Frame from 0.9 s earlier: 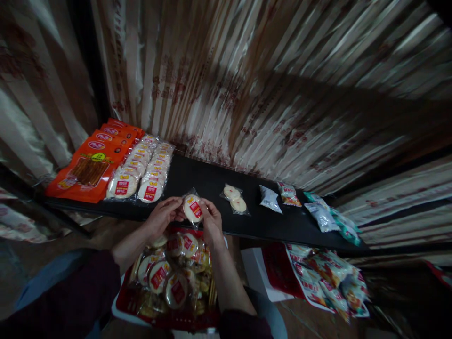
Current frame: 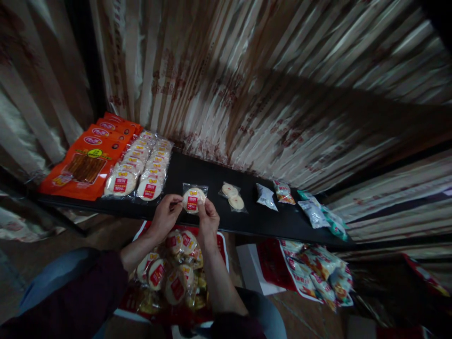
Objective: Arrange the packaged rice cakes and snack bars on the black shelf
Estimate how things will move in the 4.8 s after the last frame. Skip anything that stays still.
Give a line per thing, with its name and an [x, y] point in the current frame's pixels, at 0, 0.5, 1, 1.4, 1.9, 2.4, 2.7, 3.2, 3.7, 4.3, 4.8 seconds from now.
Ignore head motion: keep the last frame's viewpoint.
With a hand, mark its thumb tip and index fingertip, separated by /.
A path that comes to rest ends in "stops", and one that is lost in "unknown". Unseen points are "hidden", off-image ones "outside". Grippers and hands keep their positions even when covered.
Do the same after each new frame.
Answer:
round rice cake in clear wrapper with red label: [194, 200] [179, 203] [187, 199] [193, 201] [192, 199] [180, 200] [180, 200] [173, 200] [158, 196] [154, 194] [182, 191]
left hand: [185, 205]/[184, 201] [174, 196]/[179, 196] [177, 193]/[187, 193] [188, 208]/[187, 192] [184, 206]/[183, 194] [171, 207]/[173, 197] [171, 206]/[174, 196] [162, 209]/[166, 196] [148, 203]/[151, 190] [144, 201]/[147, 189] [173, 206]/[180, 196]
right hand: [201, 201]/[200, 197] [186, 211]/[183, 203] [187, 208]/[192, 197] [195, 205]/[198, 198] [197, 202]/[204, 195] [186, 203]/[192, 195] [188, 203]/[192, 196] [181, 202]/[185, 194] [168, 200]/[172, 191] [164, 198]/[168, 190] [189, 195]/[192, 189]

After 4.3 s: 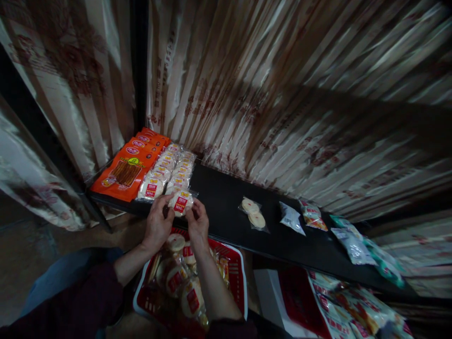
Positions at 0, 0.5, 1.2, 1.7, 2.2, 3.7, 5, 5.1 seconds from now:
round rice cake in clear wrapper with red label: [181, 202] [204, 202] [210, 181] [207, 169] [205, 165] [201, 165] stops
left hand: [170, 208]/[173, 197] [195, 216]/[201, 206] [210, 192]/[208, 184] [208, 176]/[208, 172] [206, 172]/[207, 170] [210, 180]/[211, 180] [187, 309]/[192, 277] [188, 304]/[191, 276]
right hand: [188, 207]/[191, 200] [210, 206]/[212, 201] [214, 187]/[217, 184] [212, 174]/[213, 172] [210, 171]/[210, 168] [212, 181]/[210, 175] [197, 291]/[194, 279] [197, 289]/[195, 276]

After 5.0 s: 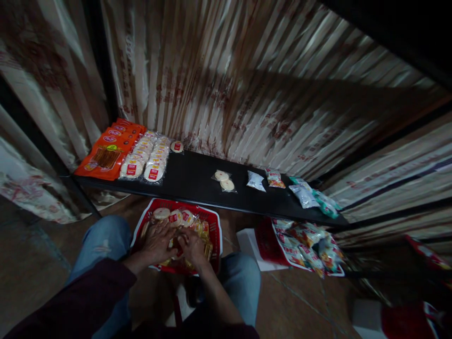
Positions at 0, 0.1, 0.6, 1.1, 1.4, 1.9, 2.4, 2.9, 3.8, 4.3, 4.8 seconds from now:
round rice cake in clear wrapper with red label: hidden hidden [180, 221] [179, 219] [181, 214] [182, 210] [182, 206] [186, 196] [180, 195] [181, 195] [189, 193]
left hand: [174, 250]/[177, 231] [174, 247]/[176, 230] [175, 221]/[180, 215] [177, 221]/[182, 214] [175, 212]/[176, 207] [180, 203]/[178, 203] [177, 199]/[175, 198] [180, 192]/[178, 191] [176, 188]/[183, 193] [175, 187]/[185, 191] [185, 195]/[185, 190]
right hand: [181, 238]/[179, 231] [181, 236]/[179, 229] [187, 220]/[183, 215] [183, 217]/[178, 211] [191, 211]/[187, 206] [191, 209]/[191, 204] [188, 207]/[187, 204] [193, 199]/[191, 195] [180, 207]/[182, 197] [182, 207]/[186, 197] [195, 201]/[192, 197]

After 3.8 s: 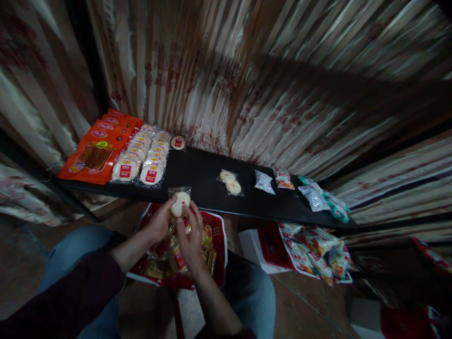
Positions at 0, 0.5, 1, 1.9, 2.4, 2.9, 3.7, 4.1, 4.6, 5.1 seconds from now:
round rice cake in clear wrapper with red label: [181, 203] [182, 203] [192, 201] [194, 182] [189, 164] [188, 158] [183, 149] [181, 145] stops
left hand: [177, 196]/[185, 200] [176, 195]/[187, 198] [188, 205]/[187, 197] [191, 185]/[188, 179] [186, 170]/[181, 162] [182, 166]/[180, 157] [185, 162]/[187, 155] [184, 157]/[186, 152] stops
right hand: [181, 220]/[183, 206] [184, 218]/[188, 205] [199, 212]/[196, 205] [199, 191]/[198, 190] [193, 170]/[194, 171] [190, 166]/[191, 165] [187, 157]/[189, 155] [186, 155]/[188, 151] stops

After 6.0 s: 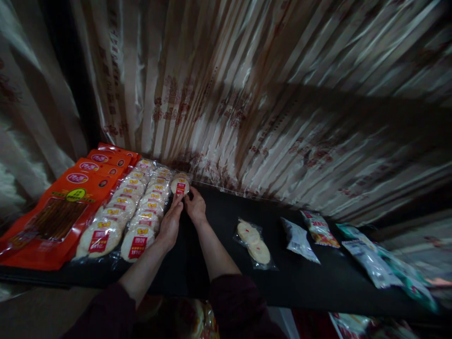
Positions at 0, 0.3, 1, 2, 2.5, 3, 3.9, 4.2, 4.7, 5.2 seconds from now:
round rice cake in clear wrapper with red label: [187, 319] [187, 319] [187, 319] [187, 319] [182, 326] [185, 338] [207, 327] [208, 316] [214, 320] [202, 313]
left hand: [181, 204]/[183, 193] [182, 208]/[187, 199] [190, 264]/[197, 260] unknown
right hand: [186, 196]/[189, 187] [190, 207]/[191, 197] [188, 258]/[185, 242] [201, 332]/[197, 305] [200, 323]/[195, 301] [202, 321]/[199, 308] outside/[208, 321] [222, 332]/[214, 310] [241, 337]/[219, 314] outside/[208, 330]

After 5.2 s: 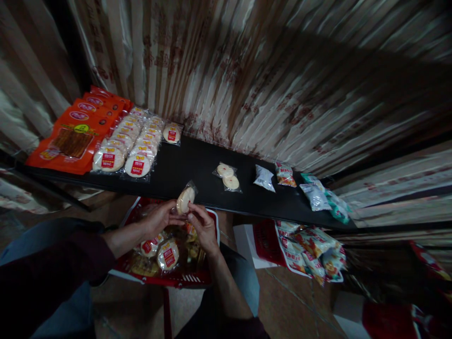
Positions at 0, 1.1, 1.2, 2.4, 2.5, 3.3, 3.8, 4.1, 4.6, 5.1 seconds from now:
round rice cake in clear wrapper with red label: [186, 201] [192, 205] [191, 204] [181, 150] [179, 147] [174, 139] stops
left hand: [181, 204]/[185, 206] [187, 208]/[185, 198] [185, 206]/[184, 197] [177, 162]/[178, 151] [178, 161]/[179, 150] [177, 157]/[178, 145] [176, 156]/[178, 144] [175, 153]/[176, 143] [178, 156]/[178, 144] [149, 149]/[160, 143]
right hand: [190, 216]/[189, 206] [193, 213]/[192, 205] [193, 213]/[191, 204] [186, 154]/[190, 150] [185, 152]/[189, 148] [181, 145]/[181, 141] [179, 145]/[181, 141] [176, 144]/[178, 134] stops

